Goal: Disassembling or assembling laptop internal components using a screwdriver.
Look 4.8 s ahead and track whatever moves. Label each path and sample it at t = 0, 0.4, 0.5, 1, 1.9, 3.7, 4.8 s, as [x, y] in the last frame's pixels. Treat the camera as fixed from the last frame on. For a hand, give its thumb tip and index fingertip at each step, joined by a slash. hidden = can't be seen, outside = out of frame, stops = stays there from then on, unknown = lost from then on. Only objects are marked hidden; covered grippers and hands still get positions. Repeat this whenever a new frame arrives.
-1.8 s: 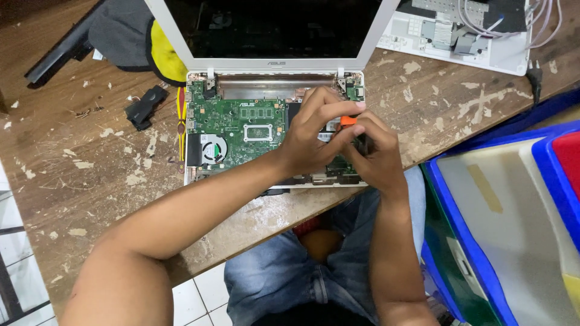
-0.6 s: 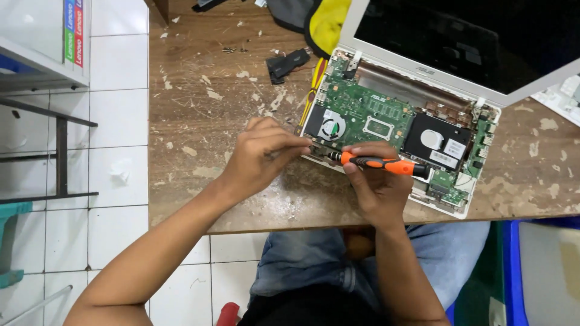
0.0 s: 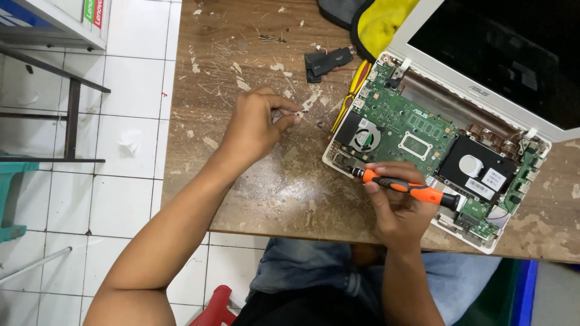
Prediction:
orange and black screwdriver: [403, 187] [402, 189] [401, 189] [398, 181] [391, 177] [396, 162] [407, 164]
tiny dark screw: [300, 112] [305, 110] [306, 111] [307, 108] [297, 98] hidden hidden
left hand: [294, 122]/[300, 112] [294, 120]/[299, 110] [298, 118]/[302, 112] [300, 107]/[303, 107] [292, 99]/[297, 97] unknown
right hand: [368, 180]/[380, 172] [368, 181]/[379, 173] [368, 181]/[380, 173] [384, 177]/[377, 160] [372, 175]/[372, 157] [393, 162]/[392, 155] [400, 162]/[401, 153]

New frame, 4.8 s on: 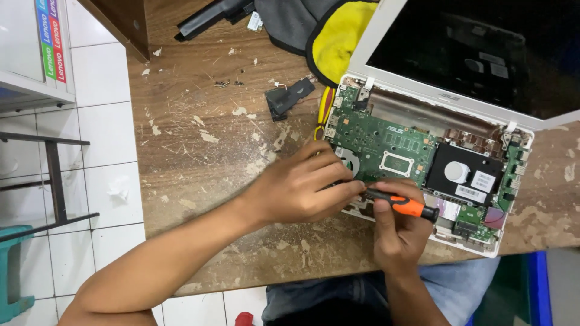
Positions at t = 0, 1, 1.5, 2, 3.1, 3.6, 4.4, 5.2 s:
orange and black screwdriver: [390, 200] [568, 218] [519, 202] [503, 196] [508, 193] [488, 193] [486, 206] [495, 207]
left hand: [356, 186]/[355, 185] [448, 186]/[466, 183] [437, 191]/[442, 190] [436, 187]/[446, 188] [525, 207]/[546, 192] [504, 210]/[531, 192] [504, 235]/[530, 217] [506, 223]/[527, 219]
right hand: [382, 200]/[382, 187] [543, 212]/outside [483, 204]/[559, 183] [469, 200]/[535, 183] [465, 202]/[519, 167] [463, 197]/[455, 196] [457, 202]/[462, 198] [460, 207]/[468, 199]

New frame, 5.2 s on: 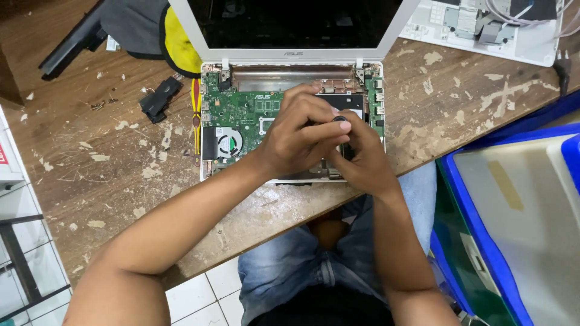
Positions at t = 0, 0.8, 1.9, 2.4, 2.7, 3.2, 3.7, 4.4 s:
left hand: [346, 137]/[349, 126] [339, 138]/[351, 121] [345, 139]/[348, 129] [347, 140]/[343, 130] [336, 141]/[342, 126] [338, 134]/[340, 116] [342, 136]/[345, 119] [348, 144]/[352, 123]

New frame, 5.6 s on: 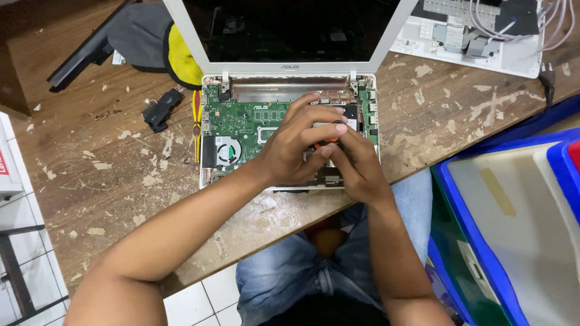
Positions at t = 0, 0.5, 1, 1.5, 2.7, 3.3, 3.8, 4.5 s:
right hand: [328, 146]/[322, 143] [329, 146]/[324, 138] [324, 147]/[324, 126] [325, 147]/[329, 131] [325, 143]/[321, 135] [322, 148]/[328, 133] [324, 144]/[326, 136] [322, 146]/[321, 132]

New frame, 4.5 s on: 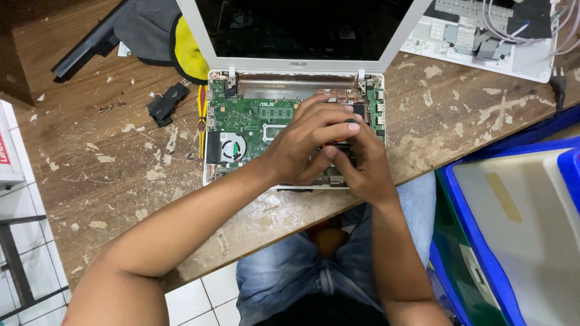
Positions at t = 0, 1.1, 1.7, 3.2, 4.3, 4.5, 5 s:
left hand: [336, 151]/[358, 126] [335, 149]/[357, 126] [333, 146]/[356, 122] [337, 144]/[353, 129] [347, 148]/[355, 135] [340, 152]/[352, 132] [348, 150]/[353, 136]

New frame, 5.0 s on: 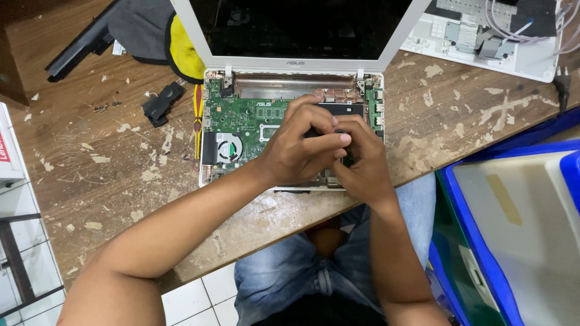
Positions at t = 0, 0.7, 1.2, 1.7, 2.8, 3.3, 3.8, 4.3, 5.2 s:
left hand: [344, 153]/[349, 139] [343, 151]/[352, 137] [334, 162]/[354, 137] [339, 151]/[352, 139] [340, 147]/[348, 136] [333, 148]/[349, 135] [342, 154]/[346, 135] [345, 152]/[347, 136] [331, 148]/[348, 133]

